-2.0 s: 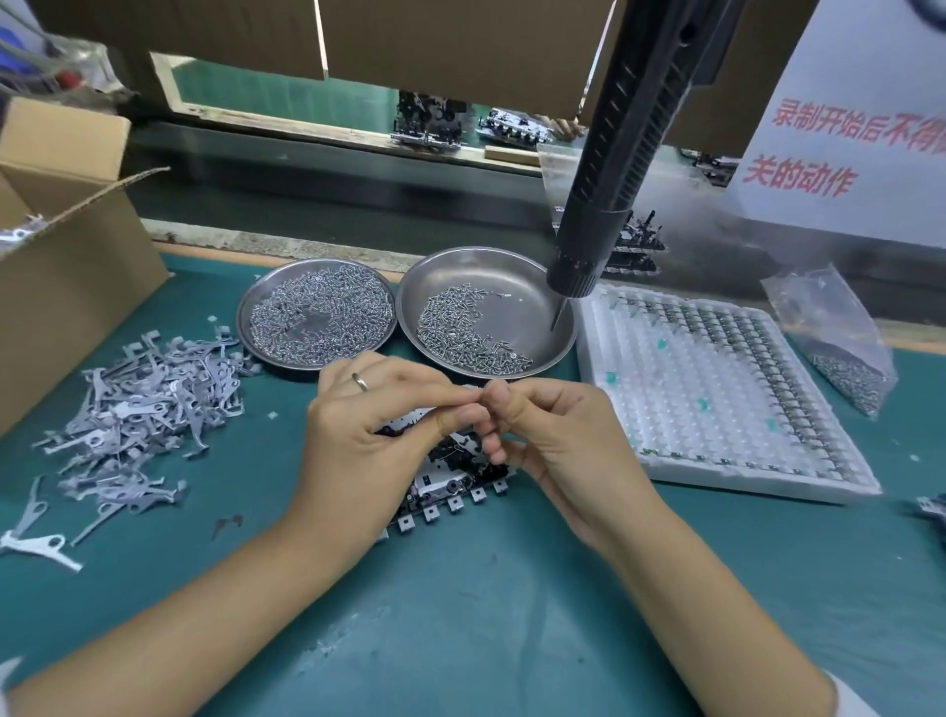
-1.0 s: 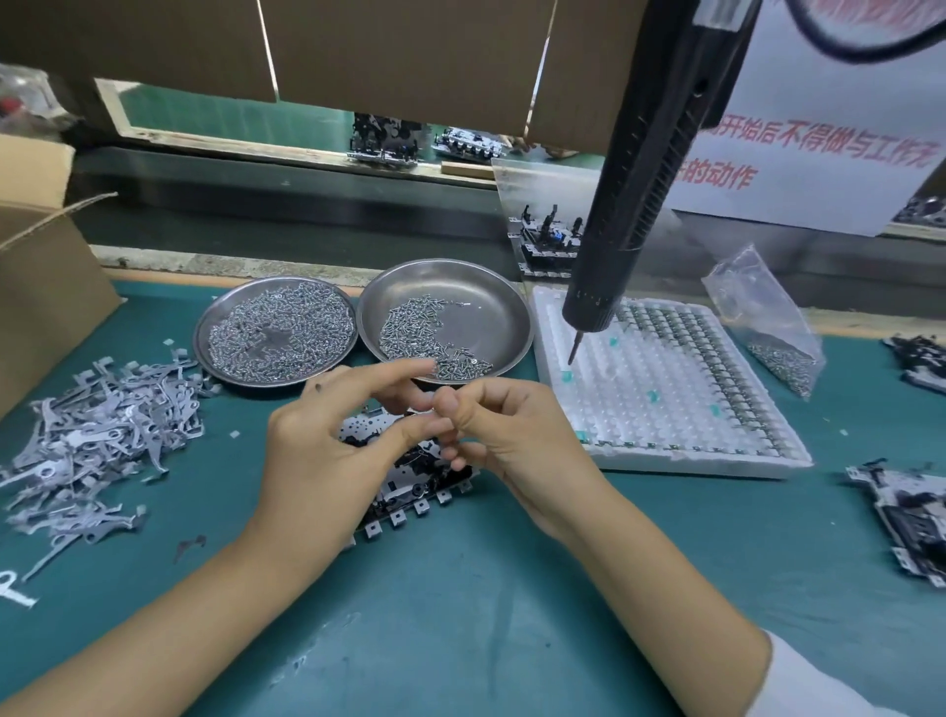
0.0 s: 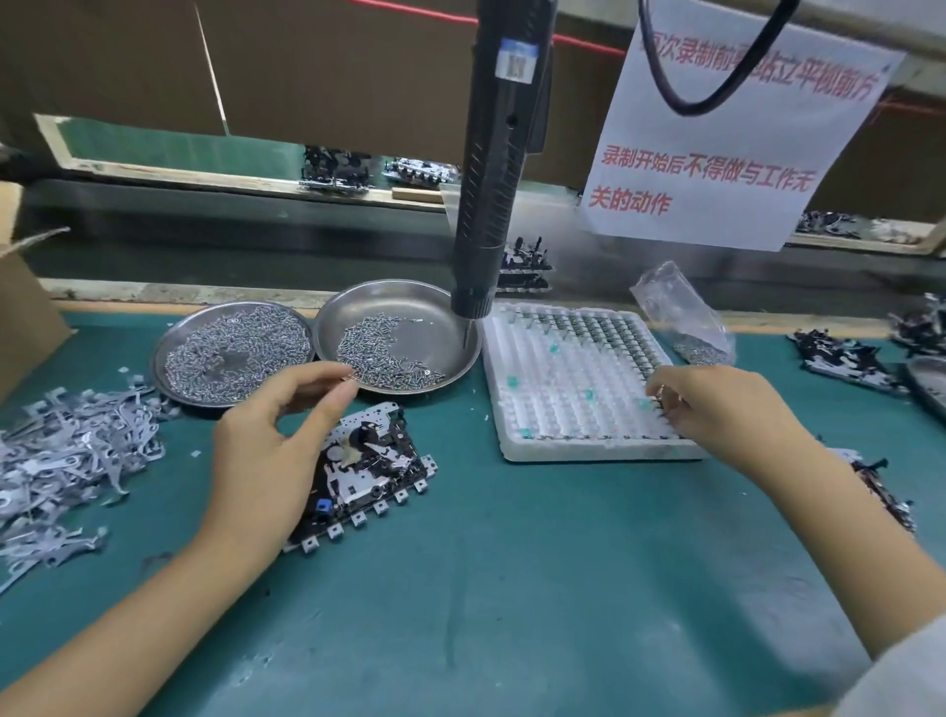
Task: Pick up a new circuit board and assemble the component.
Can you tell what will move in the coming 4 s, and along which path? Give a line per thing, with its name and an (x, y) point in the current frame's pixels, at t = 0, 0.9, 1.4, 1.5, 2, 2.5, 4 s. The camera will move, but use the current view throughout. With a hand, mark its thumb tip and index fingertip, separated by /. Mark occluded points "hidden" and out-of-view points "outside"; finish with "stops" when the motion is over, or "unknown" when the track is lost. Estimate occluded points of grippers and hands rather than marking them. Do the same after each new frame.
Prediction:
small green and silver component: (655, 395) (399, 417) (400, 420) (399, 419) (386, 436) (355, 479) (355, 485)
left hand: (352, 385)/(357, 371) (401, 429)/(400, 405) (407, 430)/(407, 409) (407, 431)/(409, 410) (405, 448)/(390, 393) (308, 402)/(321, 400) (365, 500)/(365, 467)
right hand: (681, 400)/(651, 387) (406, 425)/(397, 404) (407, 425)/(400, 406) (407, 424)/(398, 406) (394, 443)/(383, 417) (365, 484)/(355, 478) (385, 471)/(361, 457)

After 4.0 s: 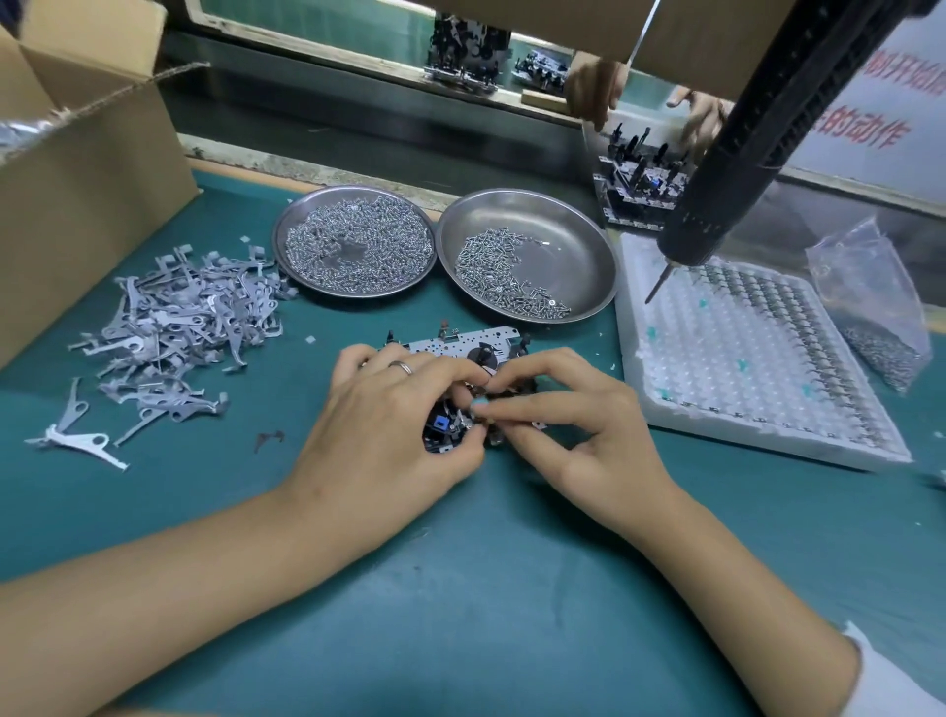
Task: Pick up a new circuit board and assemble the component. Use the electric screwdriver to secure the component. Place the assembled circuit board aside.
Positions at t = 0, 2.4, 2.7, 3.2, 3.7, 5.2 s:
black electric screwdriver: (769, 118) (681, 129) (735, 142) (686, 133) outside outside
black and silver circuit board: (466, 396) (466, 396) (466, 396) (466, 396) (465, 392) outside
left hand: (488, 428)/(488, 392) (487, 431)/(480, 418) (486, 431)/(490, 407) (498, 428)/(498, 385) (383, 255)/(409, 252) (522, 218)/(513, 205)
right hand: (509, 401)/(487, 381) (530, 202)/(588, 200) (599, 172)/(622, 154) (562, 190)/(608, 177) (382, 471)/(399, 438) (557, 377)/(560, 360)

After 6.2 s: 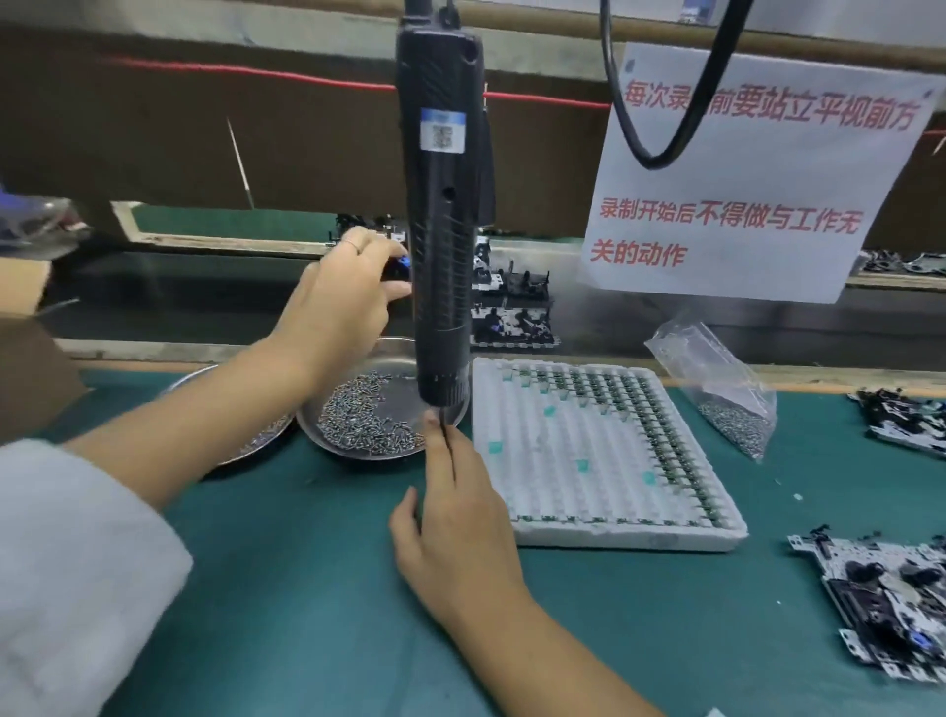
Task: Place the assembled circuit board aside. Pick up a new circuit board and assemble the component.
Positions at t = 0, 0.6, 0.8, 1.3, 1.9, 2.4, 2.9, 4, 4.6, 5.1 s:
black and silver circuit board: (406, 259) (291, 574) stops
flat grey metal lever: outside outside outside outside (274, 550) (263, 560) (252, 574) (252, 592) (282, 571) (312, 565)
left hand: (379, 278)/(375, 258) (225, 657)/(237, 607) (90, 636)/(82, 584) outside (304, 551)/(314, 521) (279, 552)/(286, 528) (270, 577)/(284, 549) (275, 598)/(282, 564) (288, 571)/(304, 539) (244, 428)/(245, 413)
right hand: (409, 495)/(424, 419) (285, 642)/(296, 563) (299, 623)/(304, 577) (299, 627)/(300, 580) (328, 545)/(309, 524) (318, 552)/(309, 539) (310, 564)/(300, 546) (312, 586)/(293, 573) (347, 556)/(323, 557) (364, 547)/(350, 532)

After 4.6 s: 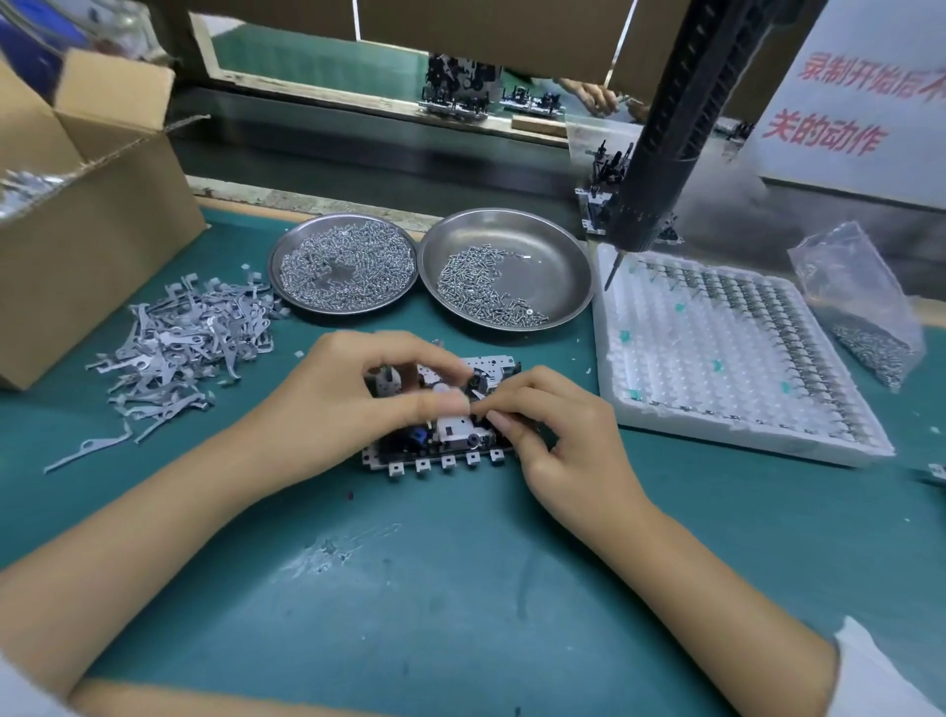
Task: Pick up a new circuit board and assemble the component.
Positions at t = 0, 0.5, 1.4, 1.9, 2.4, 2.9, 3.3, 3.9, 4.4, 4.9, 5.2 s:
small green and silver component: hidden hidden hidden hidden hidden hidden hidden (806, 383) (804, 378) (780, 352) (511, 339)
flat grey metal lever: (466, 407) (494, 406) (494, 406) (494, 406) hidden hidden hidden hidden hidden hidden hidden
left hand: (466, 409)/(473, 385) (373, 282)/(369, 268) (355, 250)/(355, 257) (491, 303)/(490, 256) (514, 313)/(510, 254) (506, 341)/(520, 286) (476, 318)/(489, 289) (475, 316)/(478, 296) (491, 328)/(494, 301) (494, 329)/(500, 306) (501, 338)/(510, 315)
right hand: (495, 411)/(471, 408) (514, 405)/(496, 390) (524, 303)/(511, 297) (515, 298)/(519, 272) (526, 310)/(518, 290) (512, 331)/(513, 319) (650, 324)/(637, 312) (840, 385)/(782, 356) (842, 379)/(779, 345) (815, 370)/(780, 367) (522, 356)/(508, 327)

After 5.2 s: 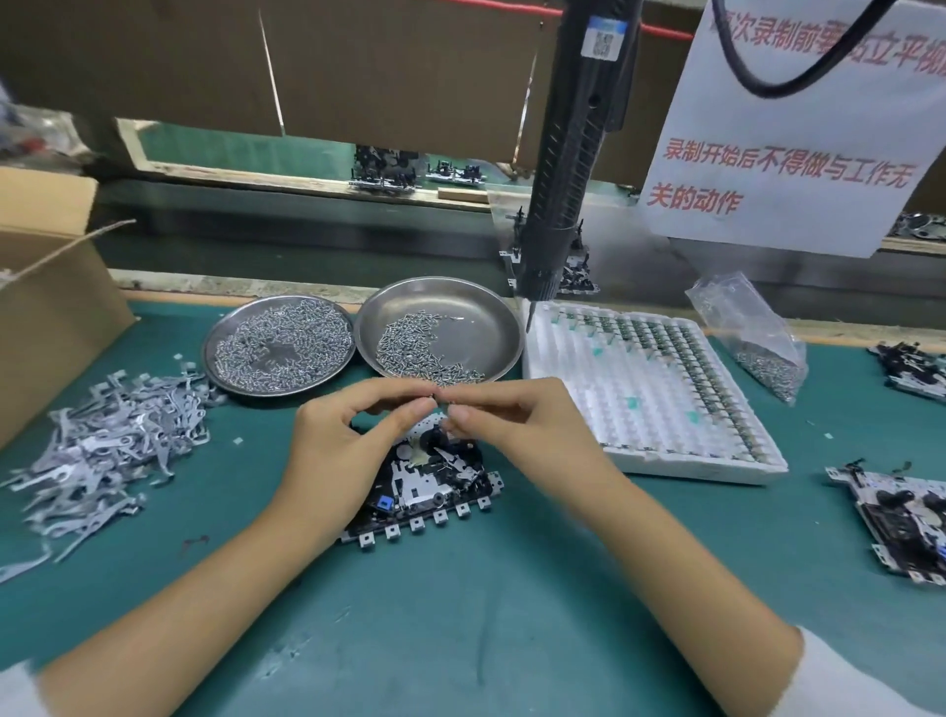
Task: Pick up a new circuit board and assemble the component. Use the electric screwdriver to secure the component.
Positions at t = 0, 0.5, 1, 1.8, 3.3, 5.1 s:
black electric screwdriver: (576, 118) (576, 118) (576, 118) (576, 118) (576, 118) (537, 255)
small green and silver component: (442, 405) (451, 406) (455, 408) (417, 480) (422, 491) hidden
left hand: (433, 406)/(438, 384) (441, 414)/(446, 396) (450, 418)/(458, 400) (380, 425)/(395, 410) (423, 507)/(430, 484) (422, 509)/(420, 487)
right hand: (454, 420)/(437, 395) (452, 421)/(450, 391) (450, 418)/(449, 384) (425, 484)/(415, 467) (519, 271)/(609, 200) (427, 327)/(464, 328)

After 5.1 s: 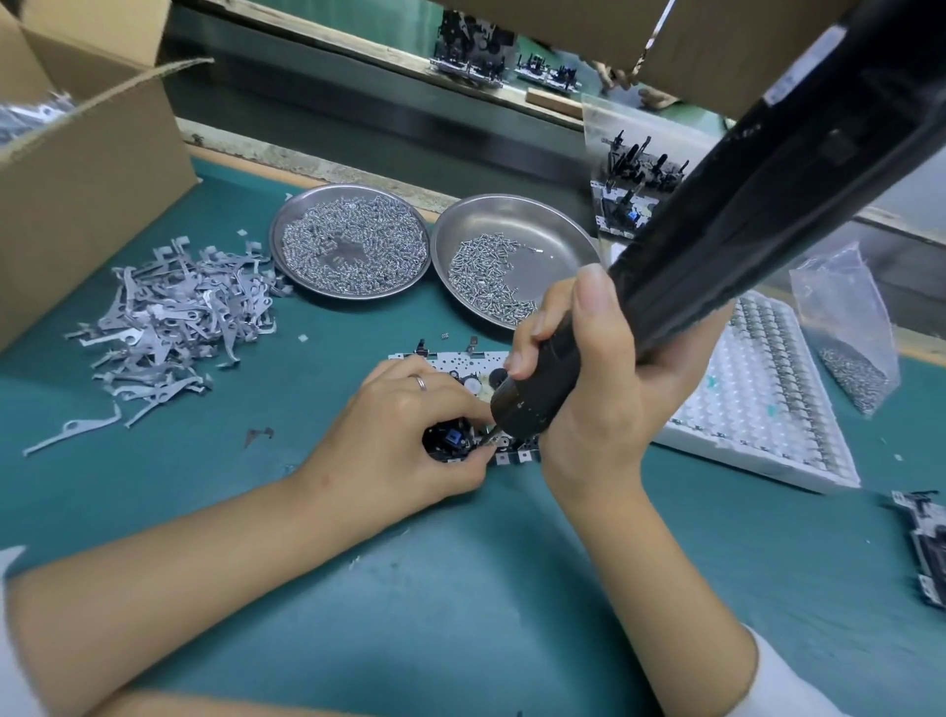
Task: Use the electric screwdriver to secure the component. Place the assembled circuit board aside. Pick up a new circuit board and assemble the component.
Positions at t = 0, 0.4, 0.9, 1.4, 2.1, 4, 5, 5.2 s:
black electric screwdriver: (732, 207) (734, 210) (756, 219) (726, 199) (793, 45) stops
black and silver circuit board: (473, 409) (473, 409) (473, 409) (473, 409) (537, 496) outside hidden hidden
black and silver circuit board: (636, 185) (636, 185) (636, 185) (636, 185) (636, 185) (682, 155) (458, 421) (444, 420)
left hand: (490, 450)/(488, 427) (498, 445)/(490, 427) (491, 450)/(494, 425) (492, 453)/(501, 418) (396, 295)/(425, 289) (616, 221)/(621, 195) (443, 487)/(427, 409) (276, 401)/(241, 366)
right hand: (573, 269)/(600, 275) (578, 272)/(625, 269) (606, 266)/(633, 260) (591, 261)/(636, 237) (464, 568)/(476, 548) (571, 378)/(552, 359) (494, 457)/(490, 379) (469, 473)/(459, 416)

